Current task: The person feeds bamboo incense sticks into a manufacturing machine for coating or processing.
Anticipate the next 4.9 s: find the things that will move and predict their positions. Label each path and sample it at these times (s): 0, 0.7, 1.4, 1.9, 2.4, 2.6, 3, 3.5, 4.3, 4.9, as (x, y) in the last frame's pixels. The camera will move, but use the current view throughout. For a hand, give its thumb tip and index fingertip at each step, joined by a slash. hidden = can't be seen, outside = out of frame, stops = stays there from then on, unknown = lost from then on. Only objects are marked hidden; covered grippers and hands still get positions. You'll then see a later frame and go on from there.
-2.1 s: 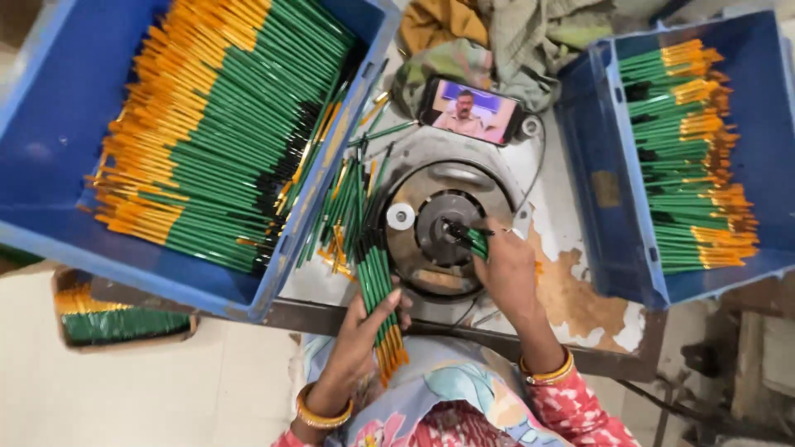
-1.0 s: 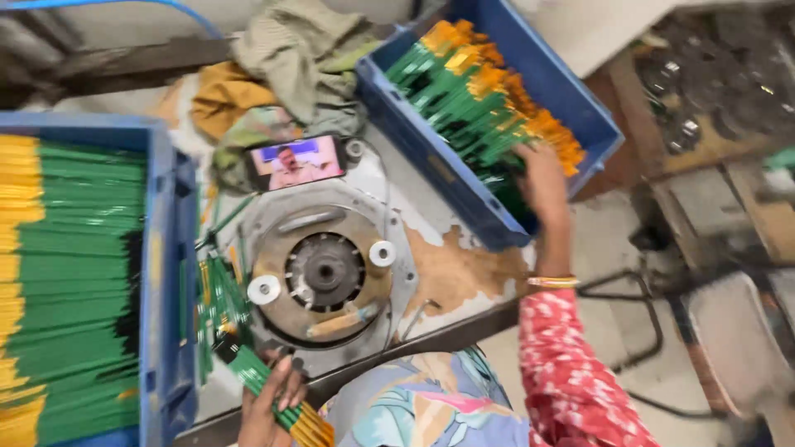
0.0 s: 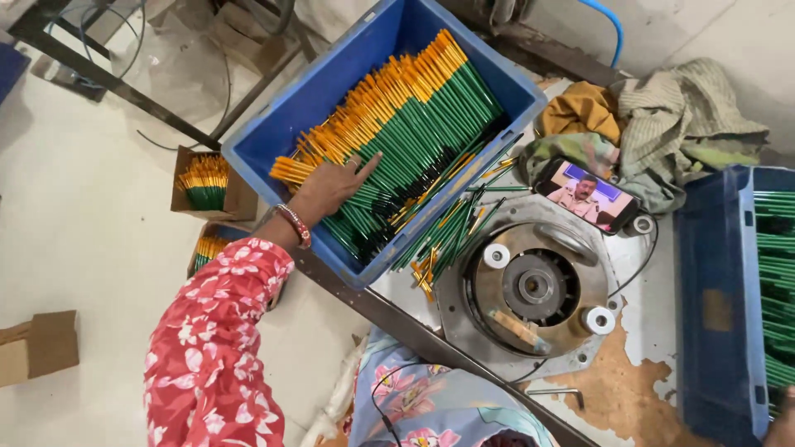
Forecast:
large bundle of green brushes with orange tips: (320, 184) (331, 192) (306, 178) (374, 135) (367, 181) (362, 164) (367, 181) (353, 157) (416, 339) (407, 234)
left hand: (338, 187)/(377, 151) (392, 143)/(425, 123) (341, 204)/(348, 190) (386, 156)/(381, 122) (390, 190)/(376, 167) (383, 177)/(368, 159) (384, 189)/(370, 169) (367, 120)/(351, 104) (444, 335)/(448, 309) (377, 180)/(386, 169)
right hand: (794, 394)/(780, 386) (793, 389)/outside (775, 391)/(778, 396) (765, 389)/(772, 390) (766, 390)/(757, 383) (762, 386)/(756, 386) (762, 396)/(761, 392) (756, 373)/(766, 376) (456, 272)/(450, 264) (491, 257)/(495, 244)

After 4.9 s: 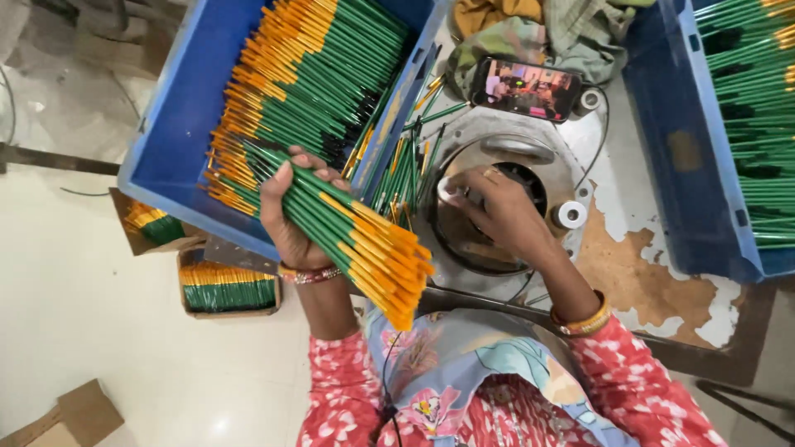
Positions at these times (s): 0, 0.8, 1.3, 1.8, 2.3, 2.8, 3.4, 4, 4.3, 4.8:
large bundle of green brushes with orange tips: (338, 226) (439, 299) (435, 319) (412, 289) (420, 303) (424, 308) (405, 295) (422, 310) (428, 309) (412, 298)
small bunch of green brushes with orange tips: hidden hidden hidden (587, 202) (525, 215) (524, 217) (600, 235) (527, 227) (533, 217) (618, 225)
left hand: (288, 172)/(297, 153) (458, 282)/(456, 248) (446, 300)/(449, 254) (427, 268)/(414, 246) (427, 285)/(422, 257) (436, 285)/(429, 261) (418, 266)/(411, 246) (435, 288)/(429, 261) (440, 289)/(429, 259) (424, 266)/(419, 255)
right hand: (453, 203)/(453, 187) (461, 186)/(465, 162) (426, 268)/(418, 245) (604, 207)/(604, 205) (526, 224)/(525, 216) (508, 216)/(504, 208) (600, 230)/(594, 228) (519, 233)/(524, 219) (523, 222)/(524, 212) (592, 240)/(591, 230)

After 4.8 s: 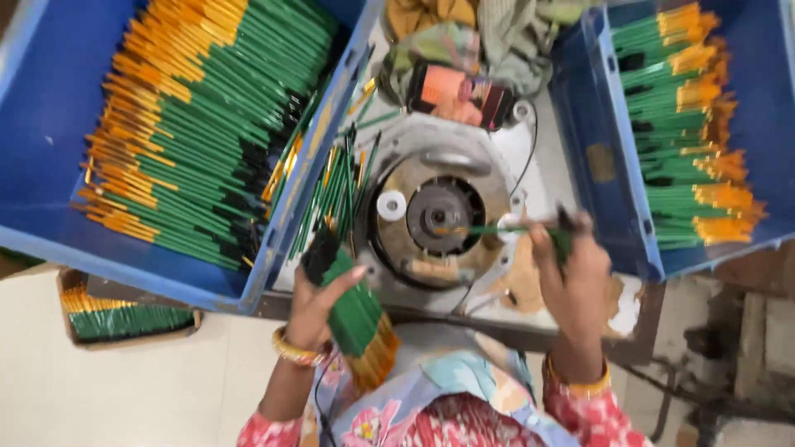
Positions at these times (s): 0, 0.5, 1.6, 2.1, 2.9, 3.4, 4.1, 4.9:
large bundle of green brushes with orange tips: (350, 310) (365, 326) (363, 327) (364, 319) (368, 325) (363, 321) (372, 312) (361, 326)
small bunch of green brushes with orange tips: (553, 233) (468, 231) (469, 233) (464, 230) (529, 254) (464, 234) (491, 263) (459, 232)
left hand: (364, 276)/(356, 261) (373, 298)/(363, 266) (370, 286)/(372, 276) (374, 293)/(370, 276) (390, 299)/(378, 267) (376, 297)/(372, 274) (401, 306)/(395, 262) (377, 300)/(370, 281)
right hand: (529, 247)/(528, 237) (467, 241)/(467, 220) (475, 244)/(477, 221) (459, 235)/(466, 216) (495, 249)/(503, 237) (459, 241)/(463, 222) (481, 268)/(481, 258) (456, 242)/(453, 216)

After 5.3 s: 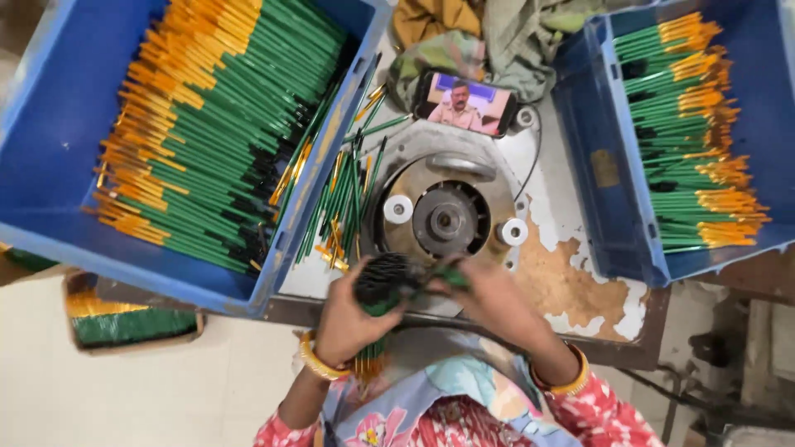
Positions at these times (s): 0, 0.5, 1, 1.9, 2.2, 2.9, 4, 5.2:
large bundle of green brushes with orange tips: (379, 304) (365, 313) (367, 320) (366, 314) (370, 315) (369, 313) (383, 306) (377, 315)
small bunch of green brushes with orange tips: (452, 278) (473, 226) (469, 226) (476, 228) (473, 227) (551, 249) (447, 279) (460, 281)
left hand: (403, 309)/(394, 265) (377, 288)/(373, 271) (383, 291)/(375, 271) (379, 285)/(368, 269) (380, 290)/(369, 257) (387, 281)/(378, 260) (407, 305)/(398, 262) (401, 302)/(390, 276)
right hand: (438, 287)/(441, 271) (473, 235)/(471, 213) (468, 231)/(469, 209) (475, 241)/(474, 214) (467, 236)/(474, 216) (523, 234)/(535, 227) (436, 290)/(453, 276) (457, 288)/(444, 256)

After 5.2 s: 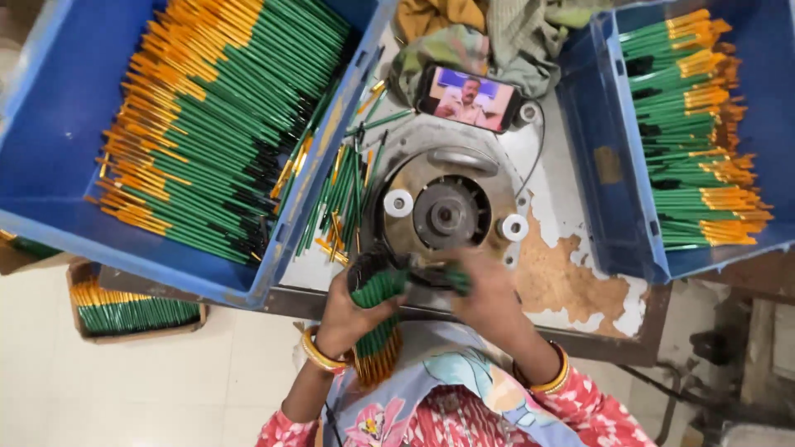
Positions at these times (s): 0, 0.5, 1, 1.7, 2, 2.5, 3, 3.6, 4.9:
small bunch of green brushes with orange tips: (457, 279) (488, 229) (462, 229) (529, 242) (472, 230) (477, 222) (495, 237) (469, 228) (463, 228)
left hand: (399, 300)/(389, 275) (386, 289)/(375, 270) (383, 286)/(380, 273) (391, 279)/(379, 258) (377, 286)/(373, 271) (388, 291)/(378, 266) (398, 287)/(385, 271) (385, 295)/(380, 270) (393, 297)/(384, 269)
right hand: (455, 286)/(442, 255) (490, 241)/(485, 224) (461, 236)/(466, 217) (498, 241)/(506, 234) (465, 240)/(466, 215) (466, 233)/(473, 208) (484, 232)/(491, 217) (462, 236)/(472, 207) (457, 237)/(467, 213)

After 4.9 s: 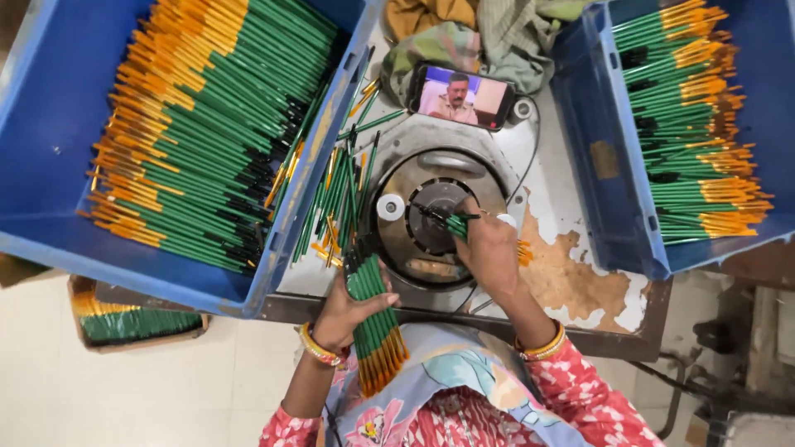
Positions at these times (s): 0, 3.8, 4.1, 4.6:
large bundle of green brushes with orange tips: (373, 320) (365, 297) (368, 299) (388, 311)
small bunch of green brushes with orange tips: (462, 227) (725, 225) stops
left hand: (395, 299)/(385, 271) (376, 273)/(373, 252) (380, 276)/(376, 255) (405, 294)/(400, 268)

